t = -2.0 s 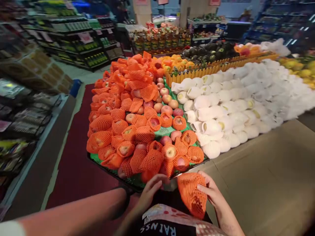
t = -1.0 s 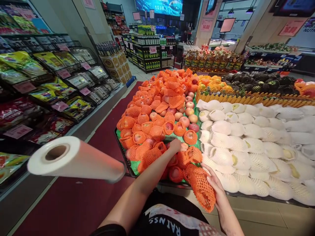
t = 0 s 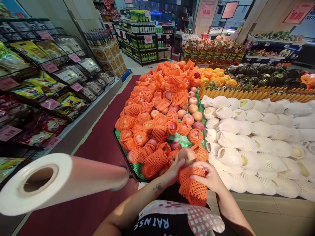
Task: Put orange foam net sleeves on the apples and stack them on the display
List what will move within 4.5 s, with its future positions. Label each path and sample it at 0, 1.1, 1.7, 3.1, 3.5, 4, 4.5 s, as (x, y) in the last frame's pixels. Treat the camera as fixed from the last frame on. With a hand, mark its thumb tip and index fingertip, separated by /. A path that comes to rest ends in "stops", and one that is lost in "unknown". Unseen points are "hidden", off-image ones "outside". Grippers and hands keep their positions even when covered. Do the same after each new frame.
orange foam net sleeve: (193, 185) (189, 173) (194, 151) (188, 159) (181, 148) stops
red-yellow apple: (187, 156) (191, 173) (194, 151) hidden (181, 147) stops
dark red apple: (176, 146) (176, 146) (176, 146) (171, 150) (175, 156) (174, 158) (175, 159)
orange foam net sleeve: (163, 104) (163, 104) (163, 104) (163, 104) (163, 104) (162, 105) (184, 120)
left hand: (186, 159)/(188, 154) (188, 160)/(192, 163) (177, 153)/(177, 155) (176, 154)/(167, 144) (177, 160)/(170, 150) (180, 165)/(171, 153) (180, 165)/(173, 152)
right hand: (190, 174)/(190, 167) (205, 166)/(200, 155) (192, 152)/(198, 143) (179, 150)/(175, 144) (179, 132)/(176, 128) (158, 108)/(159, 110) (196, 117)/(194, 121)

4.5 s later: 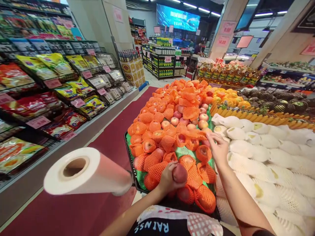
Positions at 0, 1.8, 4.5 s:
dark red apple: (180, 174) (230, 209) (198, 163)
orange foam net sleeve: (194, 135) (221, 205) (197, 163)
left hand: (185, 182)/(179, 166) (204, 200)/(204, 202) (166, 176)/(163, 163)
right hand: (207, 134)/(204, 137) (236, 198)/(228, 194) (189, 166)/(196, 155)

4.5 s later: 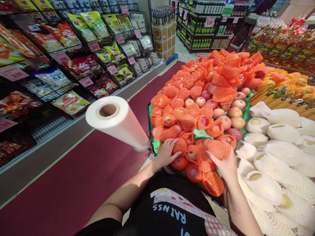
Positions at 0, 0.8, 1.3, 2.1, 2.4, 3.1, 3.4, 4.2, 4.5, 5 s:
dark red apple: (218, 150) (189, 123) hidden hidden hidden hidden hidden hidden hidden hidden
orange foam net sleeve: (217, 150) (188, 122) hidden hidden hidden hidden hidden hidden hidden hidden
large pink-red apple: hidden (175, 128) (177, 128) (182, 123) (185, 123) (170, 133) (174, 140) (180, 176) (175, 172) (174, 160)
orange foam net sleeve: (224, 95) (224, 95) (224, 95) (224, 95) (224, 95) (225, 95) (220, 99) (197, 165) (196, 163) (186, 146)
left hand: (180, 151)/(179, 140) (175, 135)/(177, 132) (174, 139)/(174, 134) (179, 139)/(175, 133) (180, 136)/(177, 123) (169, 139)/(172, 126) (175, 152)/(178, 131) (178, 182)/(191, 173) (170, 186)/(185, 166) (166, 176)/(182, 152)
right hand: (207, 150)/(218, 142) (186, 127)/(183, 120) (176, 135)/(175, 127) (178, 131)/(183, 116) (180, 134)/(185, 116) (210, 95)/(213, 97) (221, 100)/(222, 101) (207, 173)/(199, 169) (202, 163)/(203, 159) (186, 158)/(182, 138)

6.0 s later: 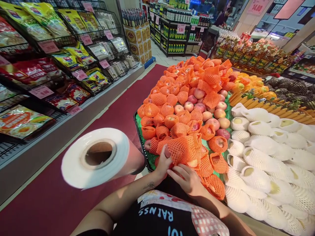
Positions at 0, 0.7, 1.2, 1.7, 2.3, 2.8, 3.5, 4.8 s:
large pink-red apple: (175, 151) (191, 167) (193, 165) (192, 171) (177, 149) (168, 137) (169, 138) hidden
orange foam net sleeve: (180, 150) (192, 168) (190, 164) (192, 170) (176, 149) (167, 137) (169, 137) (180, 135)
apple in orange foam net: (219, 144) (219, 144) (219, 144) (219, 144) (219, 144) (219, 144) (219, 144) (211, 142)
left hand: (177, 154)/(173, 145) (177, 163)/(182, 148) (176, 152)/(175, 154) (184, 176)/(187, 151) (181, 153)/(183, 146) (174, 157)/(166, 146) (176, 155)/(169, 144) (174, 173)/(173, 153)

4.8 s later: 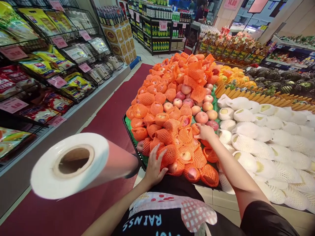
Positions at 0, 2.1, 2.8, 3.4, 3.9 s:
orange foam net sleeve: hidden (194, 146) (181, 148) (190, 151) (224, 195)
dark red apple: (212, 125) (212, 125) (215, 130) (206, 172) (224, 198)
left hand: (168, 169)/(166, 150) (190, 147)/(188, 146) (169, 151)/(168, 149) (185, 152)/(177, 144) (216, 178)/(212, 168)

